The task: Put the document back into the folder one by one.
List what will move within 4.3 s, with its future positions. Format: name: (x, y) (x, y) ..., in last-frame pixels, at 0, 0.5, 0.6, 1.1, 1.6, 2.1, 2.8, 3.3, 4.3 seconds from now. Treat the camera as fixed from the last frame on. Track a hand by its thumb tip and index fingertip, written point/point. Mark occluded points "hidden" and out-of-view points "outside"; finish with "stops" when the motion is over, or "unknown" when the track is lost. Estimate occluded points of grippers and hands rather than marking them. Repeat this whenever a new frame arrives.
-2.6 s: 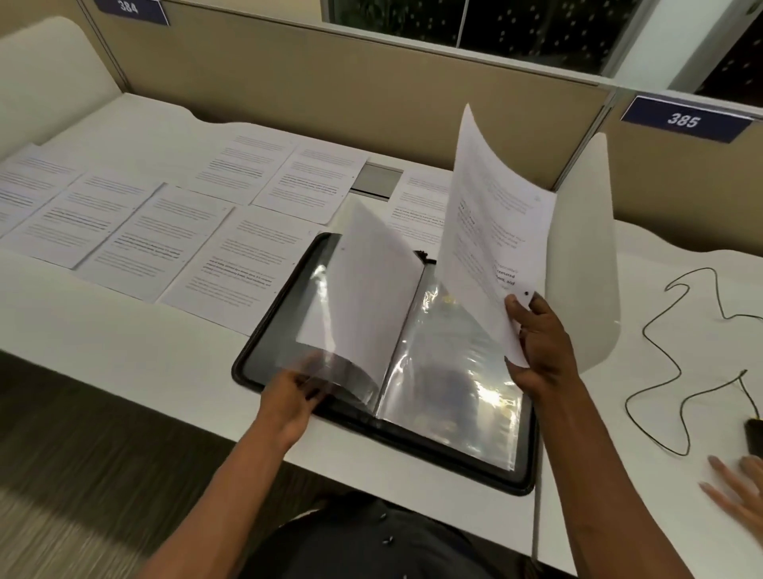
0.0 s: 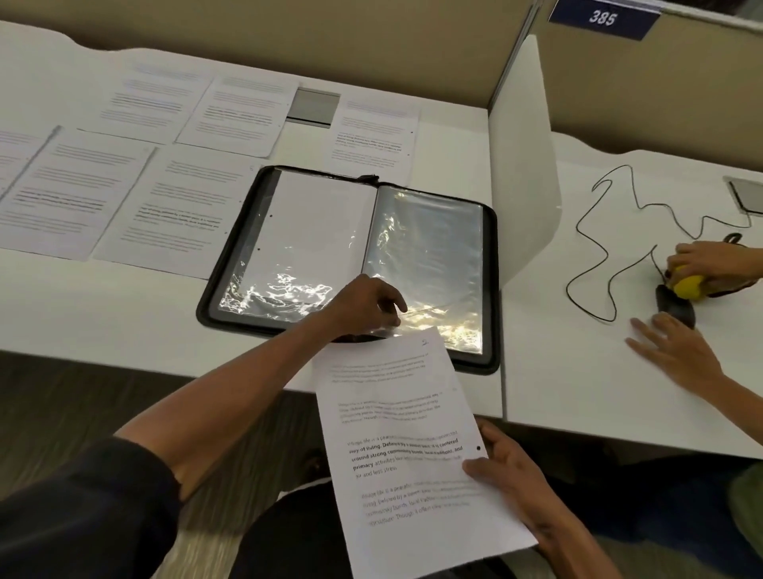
printed paper sheet: (411, 454) (423, 438) (425, 434) (436, 420) (437, 425) (437, 428) (439, 415) (429, 409) (426, 397)
left hand: (398, 321)/(403, 312) (391, 320)/(400, 316) (390, 321)/(397, 319) (380, 333)/(375, 318) (363, 359)/(359, 354) (364, 369)/(360, 365) (366, 344)/(365, 334) (368, 323)/(363, 330) (366, 327)/(363, 327)

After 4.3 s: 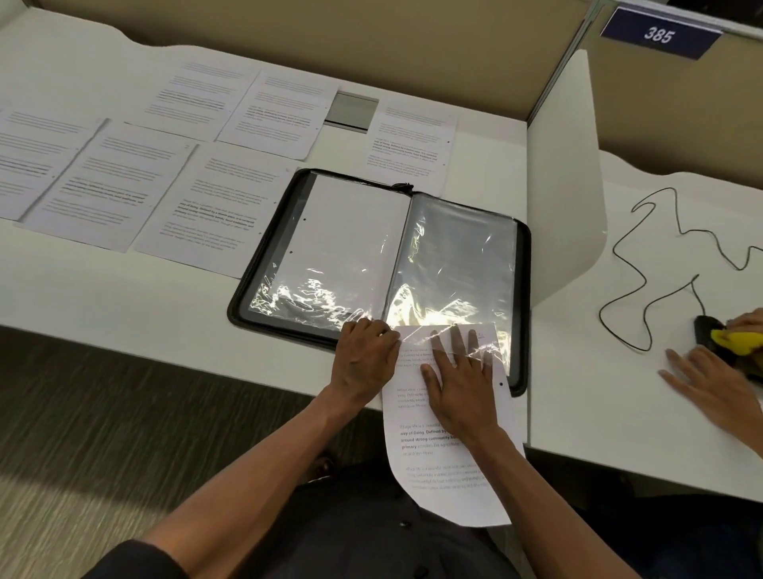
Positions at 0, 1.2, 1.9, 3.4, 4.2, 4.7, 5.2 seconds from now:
printed paper sheet: (451, 415) (437, 366) (440, 325) (436, 309) (440, 282) (443, 270) (442, 278)
left hand: (394, 339)/(390, 338) (402, 343)/(402, 335) (409, 344)/(409, 339) (464, 408)/(455, 359) (477, 392)/(465, 328) (480, 374)/(474, 312) (451, 380)/(434, 324)
right hand: (428, 365)/(440, 331) (422, 368)/(435, 345) (429, 363)/(435, 339) (502, 363)/(519, 350) (486, 337)/(502, 315) (491, 308)/(505, 289) (492, 318)/(503, 287)

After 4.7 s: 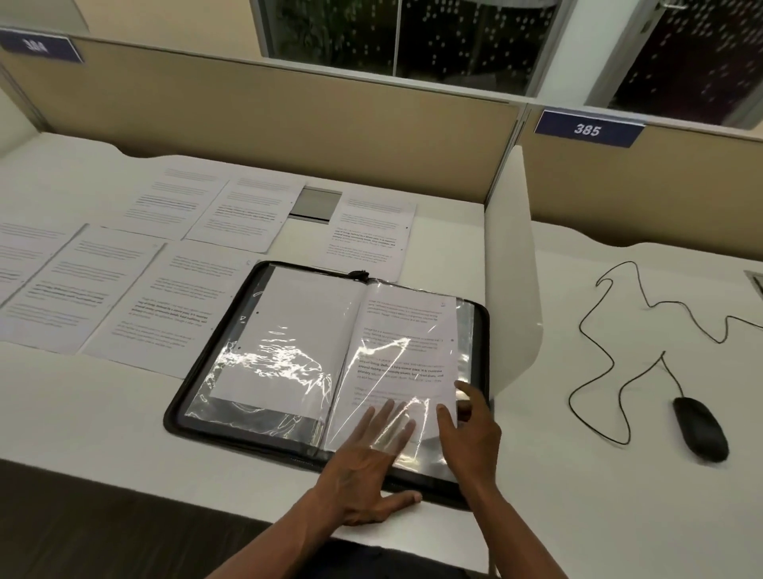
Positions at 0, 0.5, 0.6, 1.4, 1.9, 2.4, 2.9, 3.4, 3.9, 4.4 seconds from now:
printed paper sheet: (404, 355) (403, 363) (404, 364) (374, 343) (310, 326) (315, 347) (318, 343) (335, 320) stops
black folder with clear plastic sleeves: (346, 368) (345, 372) (346, 372) (347, 372) (357, 373) (381, 379) (394, 373) (409, 349) stops
left hand: (423, 489)/(416, 413) (392, 496)/(375, 427) (395, 497)/(376, 425) (317, 385)/(315, 366) (244, 309)/(246, 309) (220, 350)/(221, 349) (196, 336)/(199, 330) (108, 275)/(104, 266) (130, 204)/(110, 198) (118, 187)/(104, 181)
right hand: (437, 406)/(451, 384) (438, 417)/(446, 383) (440, 418)/(449, 383) (375, 388)/(379, 343) (222, 358)/(243, 316) (183, 372)/(208, 362) (224, 374)/(245, 353) (151, 268)/(175, 253) (137, 225)/(159, 214) (135, 218)/(164, 215)

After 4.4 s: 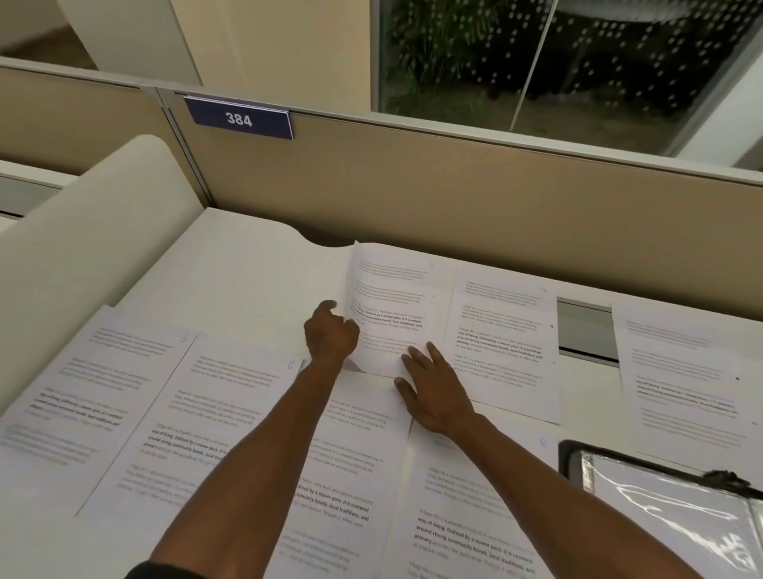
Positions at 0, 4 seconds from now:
printed paper sheet: (396, 310) outside
left hand: (354, 318)/(329, 303) outside
right hand: (395, 375)/(406, 353) outside

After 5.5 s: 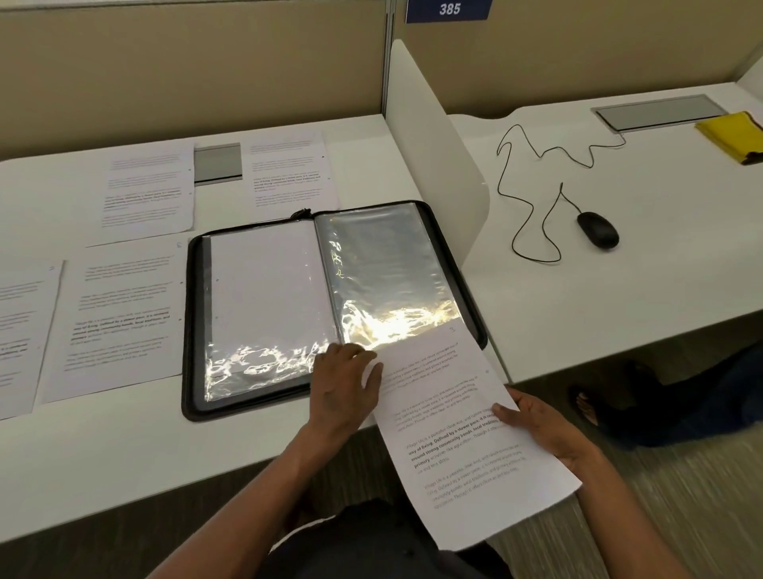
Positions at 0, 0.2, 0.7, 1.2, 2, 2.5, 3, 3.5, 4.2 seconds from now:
printed paper sheet: (465, 427) (459, 424) (460, 424) (466, 427) (454, 422) (455, 421) (450, 418) (442, 424) (461, 416)
left hand: (376, 368)/(370, 361) (368, 397)/(356, 383) (378, 398)/(363, 380) (388, 388)/(362, 359) (385, 390)/(357, 354) (398, 399)/(371, 364) (395, 397)/(369, 360) (395, 398)/(376, 362) (359, 372)/(366, 353)
right hand: (490, 410)/(481, 396) (488, 412)/(477, 397) (493, 407)/(483, 398) (491, 409)/(482, 395) (486, 404)/(476, 396) (484, 404)/(475, 400) (485, 384)/(475, 389) (456, 377)/(470, 347) (396, 393)/(394, 356)

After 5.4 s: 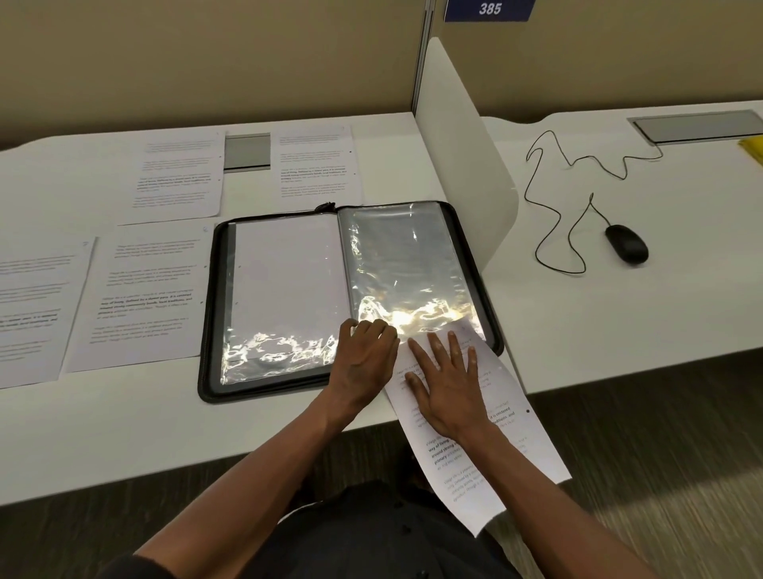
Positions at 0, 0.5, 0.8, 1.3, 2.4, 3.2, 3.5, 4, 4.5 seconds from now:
printed paper sheet: (470, 424) (449, 411) (452, 409) (436, 394) (424, 343) (413, 298) (420, 301) (415, 293) (409, 269)
left hand: (389, 338)/(389, 340) (383, 356)/(385, 347) (382, 361)/(380, 354) (402, 404)/(396, 382) (413, 425)/(418, 389) (430, 345)/(425, 331) (432, 335)/(426, 338) (435, 329)/(435, 329) (436, 325)/(437, 317)
right hand: (409, 372)/(415, 337) (398, 362)/(413, 328) (411, 364)/(425, 335) (415, 372)/(429, 344) (490, 376)/(491, 371) (470, 340)/(455, 336) (476, 356)/(492, 343) (427, 364)/(424, 330) (415, 348)/(417, 303)

